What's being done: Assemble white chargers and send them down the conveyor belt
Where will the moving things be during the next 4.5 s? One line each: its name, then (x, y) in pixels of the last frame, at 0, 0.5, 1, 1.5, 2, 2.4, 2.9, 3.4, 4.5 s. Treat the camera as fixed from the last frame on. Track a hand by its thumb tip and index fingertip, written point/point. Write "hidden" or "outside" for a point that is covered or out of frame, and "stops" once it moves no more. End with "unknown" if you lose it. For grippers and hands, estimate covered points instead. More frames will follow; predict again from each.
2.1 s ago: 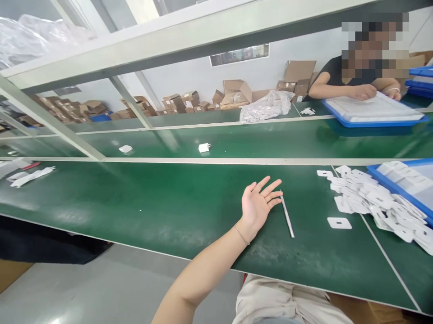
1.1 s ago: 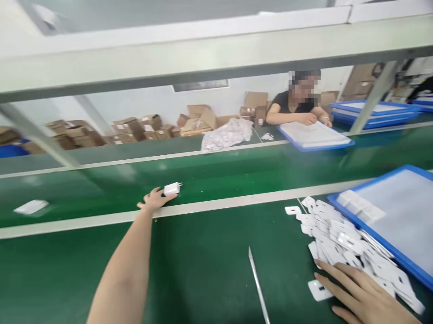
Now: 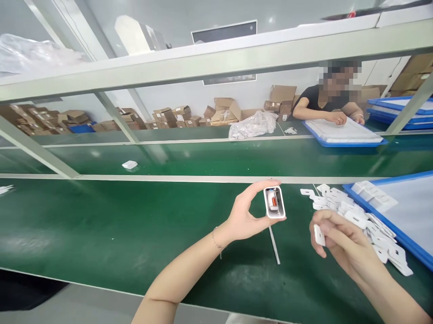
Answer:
white charger body: (274, 202) (264, 222) (265, 227) (264, 228) (270, 235) (270, 222) (267, 224) (270, 228) hidden
white charger end cap: (319, 235) (287, 203) (272, 226) (270, 229) (272, 236) (276, 226) (270, 231) (273, 234) hidden
left hand: (284, 214)/(282, 184) (274, 233)/(268, 214) (277, 242)/(273, 218) (280, 249)/(266, 212) (279, 256)/(275, 242) (282, 247)/(265, 216) (280, 243)/(269, 217) (281, 245)/(270, 217) (266, 220)/(272, 222)
right hand: (318, 218)/(309, 220) (286, 205)/(283, 197) (273, 230)/(275, 222) (273, 230)/(274, 225) (274, 226)/(264, 223) (276, 221)/(265, 212) (276, 230)/(264, 217) (278, 228)/(264, 218) unknown

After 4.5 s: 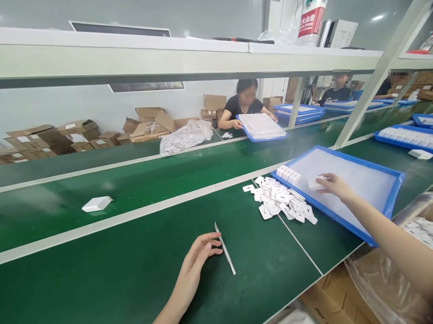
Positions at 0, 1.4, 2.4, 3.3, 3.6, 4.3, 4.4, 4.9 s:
white charger body: (97, 204) hidden (192, 164) (210, 173) (203, 174) (213, 171) (211, 171) (214, 179)
white charger end cap: hidden hidden (242, 157) (212, 170) (213, 168) (218, 166) (213, 165) (220, 175)
left hand: (209, 239)/(220, 236) (158, 183)/(154, 177) (211, 174)/(192, 148) (218, 184)/(213, 152) (218, 185)/(202, 160) (217, 185)/(222, 177) (217, 186)/(213, 168) (216, 183)/(227, 189)

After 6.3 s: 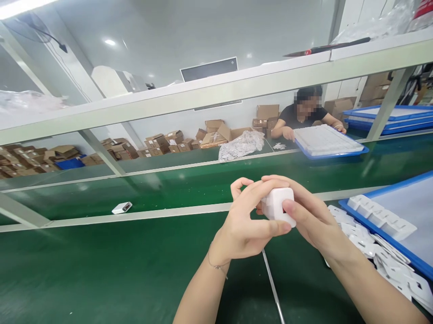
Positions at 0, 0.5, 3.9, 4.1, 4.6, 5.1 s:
white charger body: (277, 206) (271, 187) hidden (418, 240) stops
white charger end cap: (284, 206) (259, 188) hidden hidden hidden hidden
white charger body: (122, 208) (122, 208) hidden (202, 188) hidden hidden
white charger end cap: hidden hidden hidden (318, 205) (302, 200) (305, 201)
left hand: (284, 217)/(290, 229) (277, 211)/(259, 176) unknown
right hand: (282, 199)/(264, 181) (278, 193)/(267, 169) (334, 208)/(332, 208) (313, 205)/(319, 205) (298, 200)/(298, 197) (305, 196)/(300, 186)

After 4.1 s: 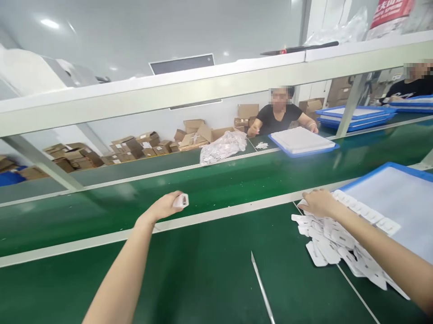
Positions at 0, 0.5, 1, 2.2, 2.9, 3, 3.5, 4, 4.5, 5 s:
white charger body: (181, 201) (231, 228) (249, 233) (268, 231) (284, 211) (284, 207) (278, 223) (274, 225) (259, 202) (344, 201)
white charger end cap: (302, 203) (289, 202) (298, 222) (281, 229) (293, 217) (293, 217) (288, 231) (283, 228) (256, 198) hidden
left hand: (185, 207)/(187, 199) (241, 231)/(243, 195) (259, 237)/(266, 200) (283, 258)/(280, 245) (299, 253)/(271, 203) (296, 232)/(267, 182) (300, 233)/(280, 185) (291, 228)/(283, 193) (260, 206)/(265, 181) (225, 197)/(233, 185)
right hand: (298, 204)/(303, 204) (285, 203)/(284, 198) (298, 216)/(291, 204) (279, 214)/(256, 194) (293, 206)/(282, 183) (297, 204)/(288, 177) (288, 220)/(264, 198) (280, 218)/(266, 218) (270, 217)/(257, 176) (345, 202)/(328, 165)

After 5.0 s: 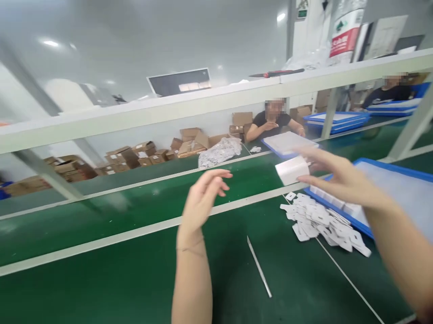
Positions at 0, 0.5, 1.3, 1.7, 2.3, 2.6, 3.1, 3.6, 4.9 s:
white charger body: (292, 170) (371, 215) (360, 212) stops
silver craft knife: (259, 267) (259, 267) (259, 267) (258, 266) (230, 202) (236, 176) (255, 178) (257, 179) (261, 178)
left hand: (222, 177)/(228, 172) (200, 201)/(204, 186) (201, 214)/(207, 197) (195, 210)/(201, 199) (240, 184)/(250, 179) (245, 180)/(252, 175) (258, 190)/(266, 178) (258, 190)/(267, 178) (258, 189)/(267, 184)
right hand: (302, 177)/(292, 154) (365, 217)/(358, 204) (255, 230)/(264, 238) (252, 252)/(259, 261) (236, 189)/(238, 199) (256, 174)/(247, 176) (271, 164)/(248, 175) (270, 163)/(249, 182) (273, 162)/(255, 183)

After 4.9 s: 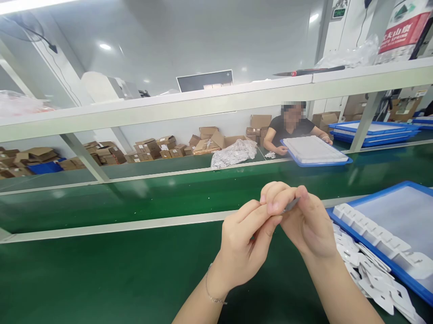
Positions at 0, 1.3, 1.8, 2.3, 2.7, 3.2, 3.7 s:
silver craft knife: (284, 210) (277, 207) (278, 208) (257, 194) (247, 192) (246, 192) (235, 204)
left hand: (275, 214)/(287, 210) (272, 213)/(284, 204) (273, 214)/(283, 205) (258, 198)/(267, 194) (252, 192)/(260, 193) (251, 192)/(256, 193) (230, 177)/(236, 183)
right hand: (301, 185)/(275, 214) (300, 183)/(272, 209) (296, 184)/(271, 207) (289, 180)/(283, 155) (276, 175)/(252, 181) (280, 172)/(262, 169) (261, 194)/(255, 181)

